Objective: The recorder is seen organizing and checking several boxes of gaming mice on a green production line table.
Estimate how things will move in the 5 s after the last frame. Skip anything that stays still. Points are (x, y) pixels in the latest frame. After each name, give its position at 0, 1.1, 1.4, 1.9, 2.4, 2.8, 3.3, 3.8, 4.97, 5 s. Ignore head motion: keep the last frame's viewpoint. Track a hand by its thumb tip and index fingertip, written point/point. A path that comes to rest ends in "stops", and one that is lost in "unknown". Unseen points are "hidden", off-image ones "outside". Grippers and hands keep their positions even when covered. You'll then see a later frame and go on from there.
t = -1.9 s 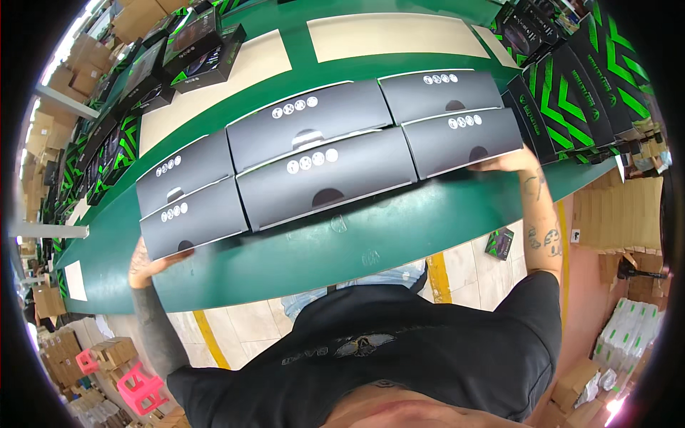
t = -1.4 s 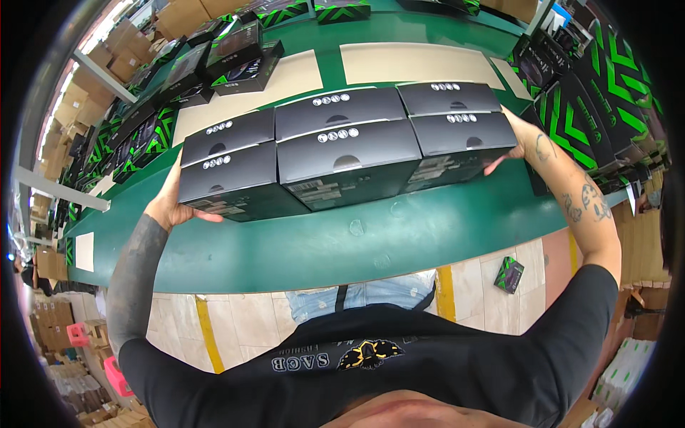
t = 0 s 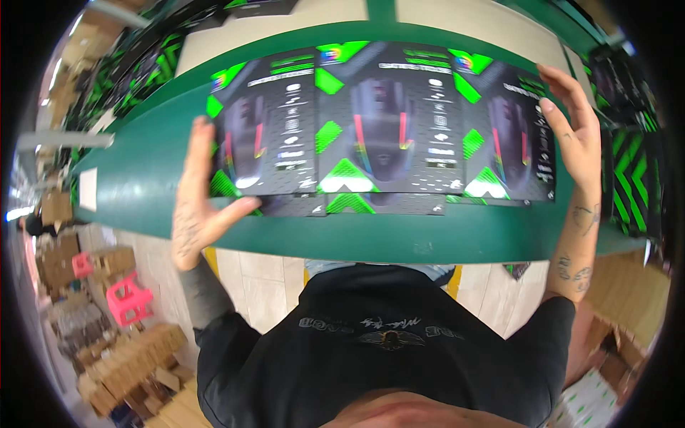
black and green gaming mouse box: (263, 126) (269, 151) (222, 154) (121, 274) (221, 131) (282, 9) stops
black and green gaming mouse box: (385, 120) (429, 128) (390, 145) (381, 192) (389, 146) (378, 13) stops
black and green gaming mouse box: (505, 128) (485, 151) (479, 157) (479, 157) (479, 157) (481, 121) (531, 152) (521, 143) (473, 17) (473, 17)
left hand: (248, 197)/(202, 123) (216, 220)/(199, 197) (216, 212)/(228, 208) (185, 230)/(183, 216) (197, 204)/(184, 186) (389, 242)/(399, 162) (471, 213)/(479, 129) (365, 218)/(371, 195) (280, 64)/(233, 23) (273, 53)/(231, 13)
right hand: (538, 100)/(540, 68) outside (281, 41)/outside (249, 225)/(117, 70) (461, 12)/outside (530, 77)/(517, 67) (605, 133)/(576, 79) (598, 192)/(629, 140) (497, 86)/(516, 44) (499, 76)/(517, 39)

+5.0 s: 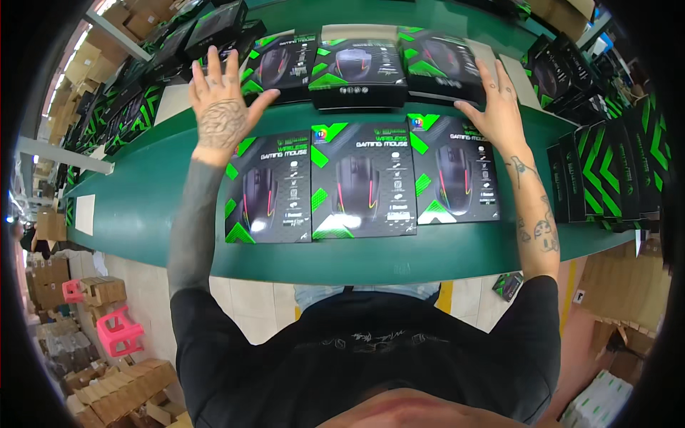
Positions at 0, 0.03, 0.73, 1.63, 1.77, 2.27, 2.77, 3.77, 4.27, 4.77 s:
black and green gaming mouse box: (268, 188) (268, 188) (268, 188) (268, 188) (268, 188) (268, 188) (268, 188) (282, 195) (270, 217) (254, 201)
black and green gaming mouse box: (364, 179) (364, 179) (364, 179) (365, 180) (365, 180) (371, 194) (363, 177) (354, 184) stops
black and green gaming mouse box: (454, 169) (454, 169) (454, 172) (461, 183) (457, 184) (442, 190) (479, 185) (482, 184) (479, 186) (446, 177)
left hand: (280, 110)/(243, 72) (275, 100)/(242, 63) (339, 245)/(321, 177) (308, 221)/(306, 216) (305, 223)/(302, 217) (318, 227)/(312, 217) (311, 242)/(308, 227) (226, 239)/(228, 239) (229, 268)/(218, 238) (233, 227)/(217, 200)
right hand: (460, 121)/(475, 80) (463, 112)/(477, 75) (468, 139)/(476, 118) (433, 135)/(415, 92) (417, 149)/(404, 95) (436, 187)/(431, 148) (460, 219)/(455, 120) (494, 139)/(491, 127) (493, 153)/(495, 137) (494, 184)/(496, 156)

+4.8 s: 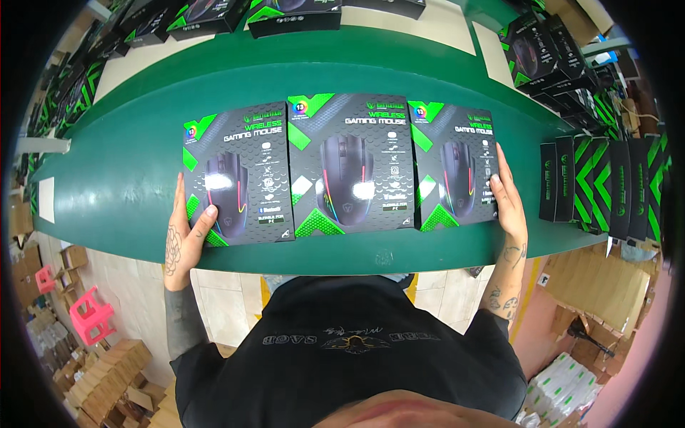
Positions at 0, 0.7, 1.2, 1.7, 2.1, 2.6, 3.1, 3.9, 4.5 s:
black and green gaming mouse box: (238, 174) (175, 103) outside stops
black and green gaming mouse box: (351, 163) (337, 74) outside stops
black and green gaming mouse box: (454, 164) (483, 86) outside stops
black and green gaming mouse box: hidden hidden (527, 46) (523, 46) (483, 38) (275, 112) (298, 128) (295, 149) (119, 234)
black and green gaming mouse box: hidden hidden (563, 58) (559, 50) (522, 51) (415, 117) (404, 128) (412, 158) (417, 181)
left hand: (214, 207)/(193, 173) (145, 164)/(134, 121) (181, 76)/(168, 57) (383, 125)/(391, 101) (405, 124)/(397, 65) (231, 87)/(245, 78) (280, 195)/(249, 123) (226, 182)/(229, 173) (255, 214)/(248, 193)
right hand: (496, 175)/(499, 147) (526, 145)/(539, 93) (479, 97)/(490, 91) (525, 52)/(582, 77) (533, 79)/(538, 79) (457, 148)/(451, 136) (427, 101)/(443, 72) (362, 84)/(352, 43) (319, 192)/(316, 99)

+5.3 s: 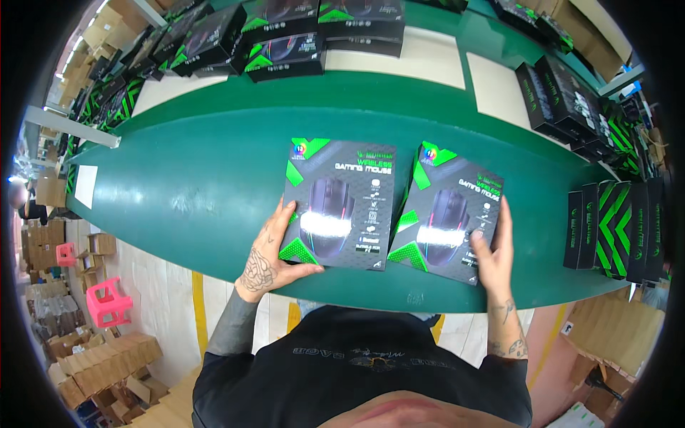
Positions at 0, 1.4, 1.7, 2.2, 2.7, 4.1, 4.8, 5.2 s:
black and green gaming mouse box: (338, 203) outside outside outside outside (231, 11) stops
black and green gaming mouse box: (447, 214) outside outside outside outside outside outside outside
left hand: (321, 267)/(297, 206) (432, 169)/(439, 132) outside outside (241, 21)/outside (314, 28)/outside (444, 176)/(452, 152) (446, 176)/(454, 151)
right hand: (474, 232)/(504, 196) (433, 165)/(434, 148) (433, 165)/(434, 154) (448, 171)/(450, 164) (450, 167)/(451, 162) (459, 166)/(458, 163) (470, 159)/(472, 174) (469, 167)/(465, 168)

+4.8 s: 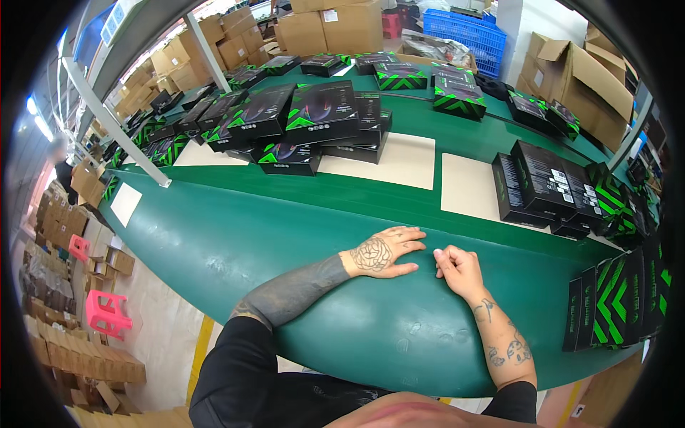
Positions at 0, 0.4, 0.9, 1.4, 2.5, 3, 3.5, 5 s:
black and green gaming mouse box: (543, 180) (543, 180) (543, 180) (543, 180) (497, 163) (463, 162) (375, 300) hidden
black and green gaming mouse box: (580, 193) (580, 193) (580, 193) (580, 193) (545, 188) (524, 191) (477, 319) hidden
black and green gaming mouse box: (512, 195) (512, 195) (512, 195) (512, 195) (476, 200) (443, 202) (389, 239) (410, 289)
black and green gaming mouse box: (570, 228) (570, 228) (570, 228) (570, 228) (534, 224) (508, 233) (493, 265) (478, 314)
left hand: (414, 268)/(424, 246) (416, 268)/(426, 245) (420, 270)/(429, 249) (409, 266)/(421, 246) (470, 141)/(477, 150) (432, 132)/(440, 144) (362, 262)/(367, 215) (362, 334)/(340, 285)
right hand: (436, 252)/(441, 266) (437, 259)/(435, 260) (438, 266)/(435, 262) (429, 267)/(426, 263) (565, 199)/(553, 197) (547, 202)/(533, 197) (503, 290)/(526, 245) (532, 253)/(513, 244)

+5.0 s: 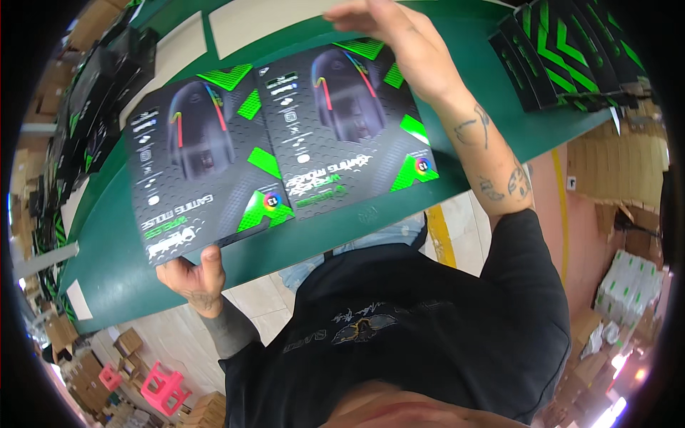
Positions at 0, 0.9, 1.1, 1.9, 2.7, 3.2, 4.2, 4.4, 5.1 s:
black and green gaming mouse box: hidden hidden hidden hidden (372, 109) (384, 109) (364, 104) (357, 83) hidden
black and green gaming mouse box: (205, 160) (209, 144) (223, 145) (161, 141) (172, 29) (172, 29) (172, 29) (172, 29) hidden
black and green gaming mouse box: (345, 123) (346, 135) (351, 128) (386, 122) (234, 19) stops
left hand: (222, 240)/(175, 209) (347, 253)/(299, 173) (346, 228)/(302, 173) (285, 232)/(191, 321) (196, 121)/(149, 102) (300, 232)/(207, 182) (271, 226)/(192, 196) (294, 227)/(214, 174) unknown
right hand: (359, 4)/(335, 15) (409, 6)/(381, 35) (430, 22)/(400, 25) (413, 40)/(419, 19) (331, 46)/(327, 13) (458, 38)/(432, 26) (410, 89)/(411, 51) (428, 125)/(427, 70) (345, 59)/(343, 26)

